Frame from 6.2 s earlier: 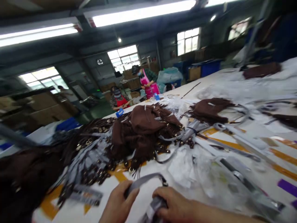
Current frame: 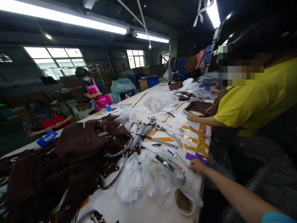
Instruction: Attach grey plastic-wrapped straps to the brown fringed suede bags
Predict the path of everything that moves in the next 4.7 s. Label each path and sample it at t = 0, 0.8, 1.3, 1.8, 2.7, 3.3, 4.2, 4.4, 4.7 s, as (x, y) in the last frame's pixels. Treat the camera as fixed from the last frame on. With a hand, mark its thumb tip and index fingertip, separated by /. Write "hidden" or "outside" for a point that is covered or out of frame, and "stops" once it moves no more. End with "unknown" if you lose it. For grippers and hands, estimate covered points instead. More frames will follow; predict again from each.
small grey paper strip: hidden hidden (182, 160) (139, 179) hidden hidden outside outside outside
right hand: (188, 166)/(190, 167) (179, 156)/(180, 154) (182, 158)/(184, 157) (142, 180)/(144, 185) outside outside unknown

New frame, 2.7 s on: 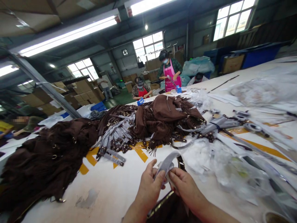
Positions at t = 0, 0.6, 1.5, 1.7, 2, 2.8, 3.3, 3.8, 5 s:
brown fringed suede bag with grey wrapped handle: (169, 212) (166, 207) (164, 212) (166, 214) (167, 217) (173, 217) (178, 212) (183, 206) outside
coiled grey plastic-wrapped strap: (165, 174) (161, 175) (162, 175) hidden hidden hidden hidden hidden (169, 203)
small grey paper strip: hidden hidden (171, 185) (160, 174) (166, 181) (168, 188) hidden hidden (170, 192)
left hand: (164, 169)/(157, 160) (164, 174)/(159, 165) (161, 177)/(161, 183) (166, 183)/(161, 192) (164, 193)/(165, 195) (170, 190)/(166, 199) unknown
right hand: (168, 171)/(168, 181) (165, 175)/(167, 181) (185, 216)/(171, 181) (175, 181)/(168, 186) (167, 179)/(168, 184) (166, 177)/(173, 190) unknown

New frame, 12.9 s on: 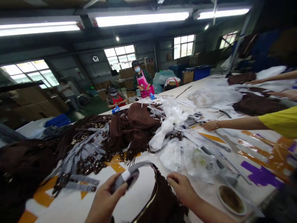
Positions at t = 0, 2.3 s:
brown fringed suede bag with grey wrapped handle: (160, 206) (217, 125)
bundle of white plastic wrapping: (162, 133) (170, 119)
left hand: (125, 182)/(121, 173) (165, 132)/(162, 130)

